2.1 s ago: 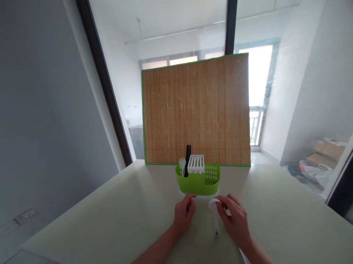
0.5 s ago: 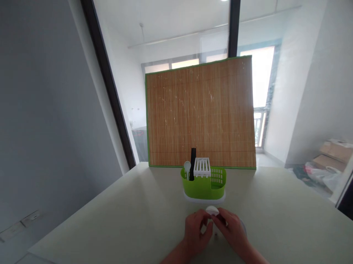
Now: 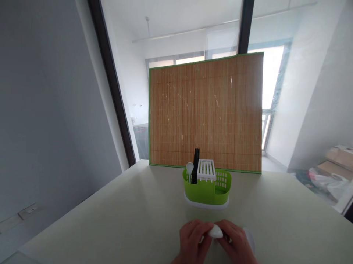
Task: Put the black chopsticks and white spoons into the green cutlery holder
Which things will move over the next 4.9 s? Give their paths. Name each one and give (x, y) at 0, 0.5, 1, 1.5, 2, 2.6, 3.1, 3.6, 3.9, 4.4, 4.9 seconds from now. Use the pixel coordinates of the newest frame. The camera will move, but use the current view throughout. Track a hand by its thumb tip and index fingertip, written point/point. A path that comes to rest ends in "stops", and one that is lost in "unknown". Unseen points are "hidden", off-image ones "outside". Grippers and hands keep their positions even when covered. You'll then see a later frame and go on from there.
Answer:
white plastic spoon: (215, 233) (186, 164) (189, 169) hidden hidden hidden hidden hidden hidden hidden hidden
white plastic spoon: (250, 241) (250, 241) (250, 241) (250, 241) (240, 240) (225, 225) (220, 223) (218, 229) (218, 227) (187, 165) (191, 170)
left hand: (211, 236)/(213, 227) (178, 159)/(178, 157) (189, 165)/(186, 167) (193, 181)/(191, 179) (224, 231)/(224, 231) (225, 234)/(223, 235) (225, 234)/(222, 237) (216, 235)/(213, 233) (214, 226)/(214, 220) (181, 156)/(179, 155) (191, 166)/(189, 165)
right hand: (216, 234)/(215, 235) (227, 223)/(223, 220) (225, 224)/(221, 222) (239, 216)/(238, 218) (237, 224)/(242, 231) (231, 224)/(226, 211) (222, 228)/(220, 230) (220, 230)/(218, 231) (219, 231)/(218, 234) (217, 233)/(213, 225) (218, 230)/(213, 224)

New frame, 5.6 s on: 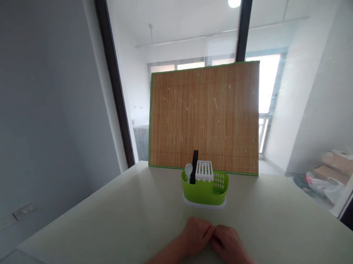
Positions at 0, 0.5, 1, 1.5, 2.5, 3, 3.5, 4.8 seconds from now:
green cutlery holder: (205, 187) (205, 187) (205, 187) (204, 187) (240, 186) (274, 183) (278, 181) (278, 181)
left hand: (211, 224)/(207, 232) (213, 227)/(210, 237) (214, 228)/(210, 237) (215, 229)/(210, 238) (213, 229)/(207, 237) (211, 228)/(205, 235) (211, 229)/(204, 234) (212, 234)/(206, 237)
right hand: (213, 236)/(211, 239) (214, 238)/(212, 242) (219, 222)/(219, 228) (215, 199)/(215, 196) (255, 195)/(259, 198) (290, 192)/(292, 193) (295, 199)/(293, 195) (215, 221)/(219, 226)

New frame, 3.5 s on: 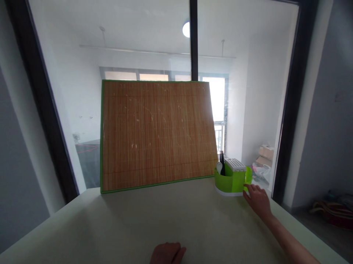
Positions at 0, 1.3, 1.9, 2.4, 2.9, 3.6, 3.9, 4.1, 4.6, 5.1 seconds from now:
green cutlery holder: (232, 179) (232, 179) (232, 179) (233, 179) (227, 184) (189, 200) (183, 206) stops
bunch of white spoons: (219, 169) (219, 169) (219, 169) (219, 169) (219, 169) (219, 169) (219, 169) (219, 169) (219, 169) (161, 196)
left hand: (183, 249)/(177, 258) (184, 254)/(178, 262) (185, 251)/(178, 260) (184, 249)/(177, 260) (184, 249)/(178, 260) (184, 251)/(179, 261) (185, 254)/(181, 262) (185, 255)/(180, 262) (158, 204)/(155, 201) (166, 190)/(162, 187)
right hand: (245, 191)/(244, 188) (187, 237)/(191, 241) (252, 185)/(250, 182) (245, 188)/(245, 181) (238, 192)/(240, 188) (200, 209)/(203, 207) (193, 218)/(196, 214) (192, 219)/(195, 215) (184, 241)/(182, 236) (184, 242)/(179, 240)

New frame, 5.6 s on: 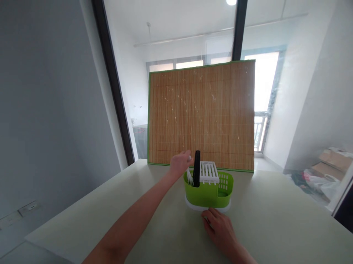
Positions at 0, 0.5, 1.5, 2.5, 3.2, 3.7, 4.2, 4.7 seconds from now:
bunch of black chopsticks: (197, 169) (197, 169) (197, 169) (194, 170) (178, 158) (156, 142) (102, 206) (97, 221)
bunch of white spoons: (189, 172) (116, 209) (110, 232) (117, 219) stops
left hand: (192, 158)/(189, 157) (141, 187)/(143, 184) (141, 197)/(136, 195) (196, 156)/(195, 156) unknown
right hand: (207, 219)/(203, 219) (207, 220)/(203, 221) (206, 224)/(203, 227) (203, 229)/(202, 230) (201, 231)/(202, 233) (203, 231)/(201, 236) stops

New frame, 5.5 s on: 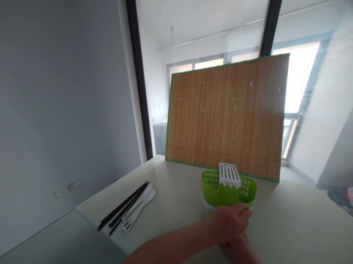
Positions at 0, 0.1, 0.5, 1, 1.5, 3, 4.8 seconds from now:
green cutlery holder: (228, 190) (229, 191) (219, 186) (170, 167) (148, 165) stops
left hand: (247, 220)/(251, 210) (252, 217)/(254, 206) (229, 202)/(228, 203) (177, 176)/(175, 173) (153, 174)/(152, 171) (178, 211)/(186, 202) (233, 243)/(234, 236)

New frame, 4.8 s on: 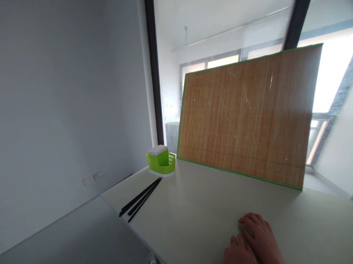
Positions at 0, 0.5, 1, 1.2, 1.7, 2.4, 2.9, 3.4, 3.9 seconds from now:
green cutlery holder: (161, 161) (161, 161) (161, 161) (161, 161) (161, 161) (161, 161) (162, 161) (164, 163) (207, 175)
bunch of black chopsticks: (142, 197) (142, 197) (142, 197) (143, 197) (180, 228) (228, 244) stops
bunch of white spoons: hidden (251, 253) (263, 244) stops
left hand: (245, 248)/(246, 240) (197, 219)/(194, 206) (144, 198)/(141, 197) (145, 200)/(143, 199) (180, 229)/(179, 222) (216, 252)/(218, 249) (177, 175)/(175, 167) (172, 170)/(171, 169) (221, 184)/(221, 184)
right hand: (244, 226)/(240, 225) (243, 226)/(240, 224) (231, 236)/(229, 235) (231, 234)/(229, 236) (231, 233)/(230, 237) (228, 237)/(223, 234) (229, 238)/(225, 239) stops

